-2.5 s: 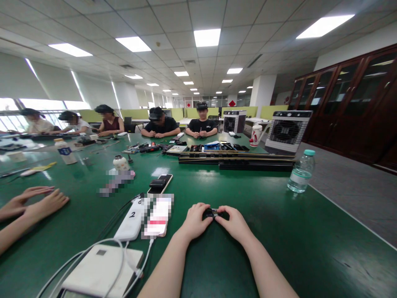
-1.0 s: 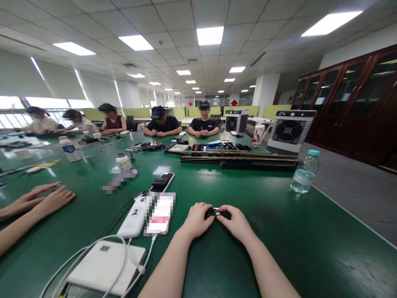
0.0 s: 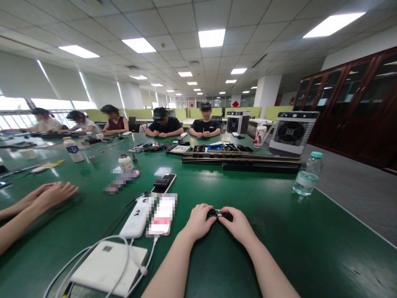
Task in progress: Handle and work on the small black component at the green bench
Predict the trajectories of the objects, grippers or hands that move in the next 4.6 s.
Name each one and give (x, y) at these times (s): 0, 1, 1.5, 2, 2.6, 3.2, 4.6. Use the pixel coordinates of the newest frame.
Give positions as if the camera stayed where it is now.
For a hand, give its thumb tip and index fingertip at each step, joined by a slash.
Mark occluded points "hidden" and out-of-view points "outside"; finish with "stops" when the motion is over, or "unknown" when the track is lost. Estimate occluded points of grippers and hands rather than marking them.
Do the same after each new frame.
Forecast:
tiny silver and black insert: (218, 212) (218, 212) (218, 212) (218, 212) (218, 212) (229, 201) (223, 209)
right hand: (220, 217)/(218, 213) (219, 217)/(218, 214) (219, 217)/(218, 214) (219, 217)/(218, 213) (220, 215)/(217, 212) (230, 204)/(230, 198) (225, 211)/(222, 207)

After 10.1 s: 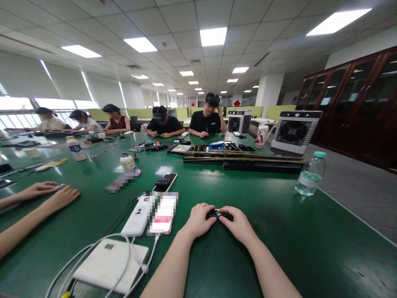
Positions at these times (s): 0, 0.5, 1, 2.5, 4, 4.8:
tiny silver and black insert: (218, 211) (219, 213) (227, 203) (220, 208) (219, 211) (219, 211)
right hand: (221, 217)/(218, 212) (221, 216)/(218, 213) (228, 206)/(227, 202) (222, 210)/(219, 205) (223, 217)/(220, 208) (224, 213)/(220, 209)

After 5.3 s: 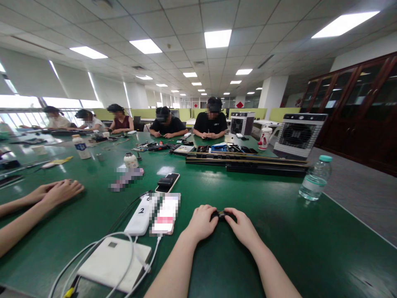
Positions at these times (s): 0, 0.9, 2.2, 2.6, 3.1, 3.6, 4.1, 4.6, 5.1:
tiny silver and black insert: (221, 214) (221, 213) (223, 213) (231, 204) (242, 198) (237, 202) (225, 210) (221, 213) (221, 214)
right hand: (227, 216)/(223, 211) (227, 215)/(223, 211) (225, 215)/(223, 211) (233, 207)/(232, 202) (244, 201)/(243, 195) (238, 204)/(236, 199) (227, 213)/(225, 206) (224, 218)/(221, 214) (224, 219)/(220, 214)

